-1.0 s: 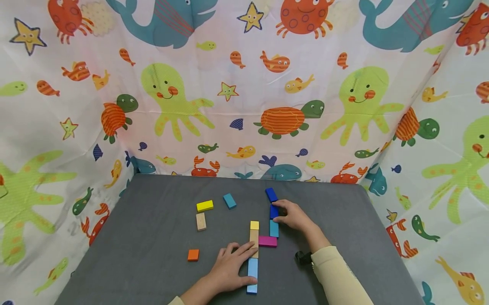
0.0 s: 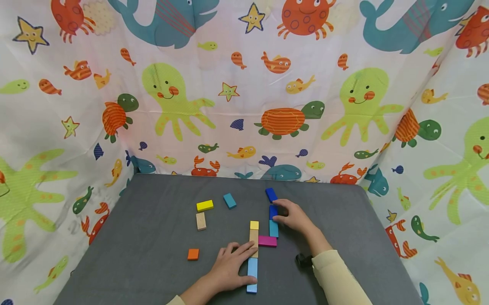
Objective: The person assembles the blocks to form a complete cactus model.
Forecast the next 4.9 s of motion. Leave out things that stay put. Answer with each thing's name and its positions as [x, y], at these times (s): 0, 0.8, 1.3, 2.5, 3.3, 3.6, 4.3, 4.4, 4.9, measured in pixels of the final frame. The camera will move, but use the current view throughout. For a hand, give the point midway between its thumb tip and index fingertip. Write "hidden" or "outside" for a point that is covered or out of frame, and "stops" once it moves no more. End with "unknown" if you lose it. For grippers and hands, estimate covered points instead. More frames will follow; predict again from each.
teal rectangular block: [229, 201] [229, 201] [229, 201] [229, 201] [229, 201] [229, 201] [231, 202] [233, 202] [250, 204]
left hand: [261, 262] [262, 262] [263, 261] [229, 207] [222, 196] [227, 199] [232, 201] [235, 201] [250, 204]
right hand: [274, 209] [274, 223] unknown

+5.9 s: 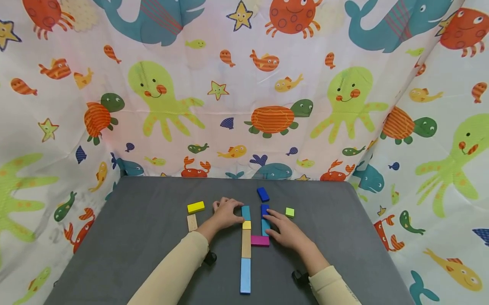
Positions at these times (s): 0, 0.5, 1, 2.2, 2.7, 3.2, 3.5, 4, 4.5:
left hand: [247, 211] [250, 214] [252, 226] [252, 233] stops

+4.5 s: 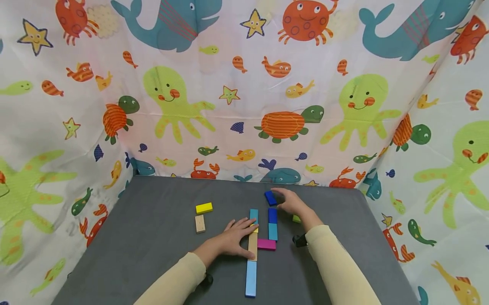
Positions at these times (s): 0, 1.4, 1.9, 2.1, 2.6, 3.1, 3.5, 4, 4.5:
dark blue rectangular block: [270, 198] [265, 197] [257, 198] [255, 200] stops
right hand: [276, 197] [266, 195] [258, 197] [256, 199] [256, 200] [256, 200] [264, 193] [273, 199] [283, 207]

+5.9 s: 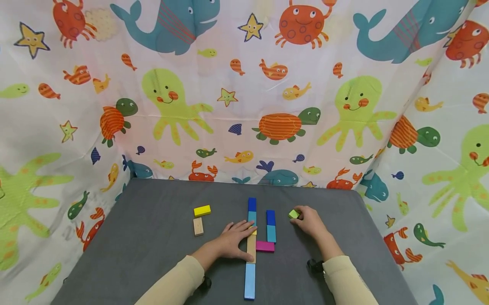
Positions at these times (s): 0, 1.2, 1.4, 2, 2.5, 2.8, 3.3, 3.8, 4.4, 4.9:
lime green square block: [293, 214] [281, 201] [278, 201] [265, 194] [258, 192] [255, 191] [252, 193] stops
right hand: [294, 214] [282, 201] [279, 200] [266, 194] [260, 191] [256, 190] [254, 193] [255, 189] [261, 201] [266, 219]

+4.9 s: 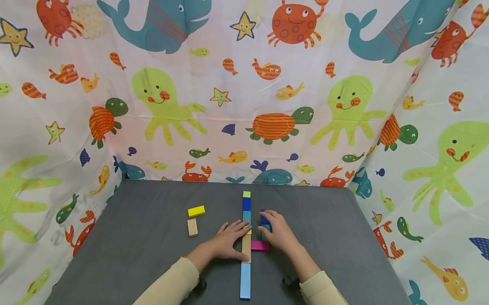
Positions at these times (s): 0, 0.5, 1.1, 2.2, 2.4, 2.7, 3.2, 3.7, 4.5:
short natural wood block: [193, 227] [193, 227] [193, 227] [193, 227] [193, 227] [193, 229] [193, 230] [195, 230] [217, 226]
left hand: [253, 240] [254, 240] [253, 237] [210, 221] [201, 223] [195, 228] [196, 228] [201, 230] [223, 226]
right hand: [261, 219] [263, 230] stops

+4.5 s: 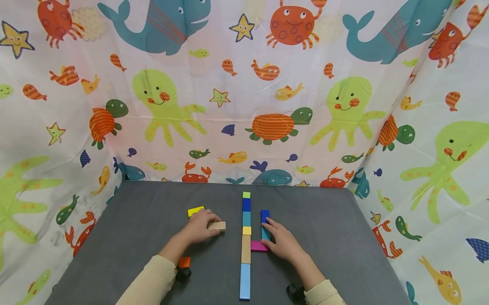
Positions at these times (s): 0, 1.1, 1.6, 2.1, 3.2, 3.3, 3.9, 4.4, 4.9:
short natural wood block: [217, 226] [232, 225] stops
left hand: [223, 226] [237, 225] [240, 225] [239, 225] [201, 205] [198, 205] [202, 211] stops

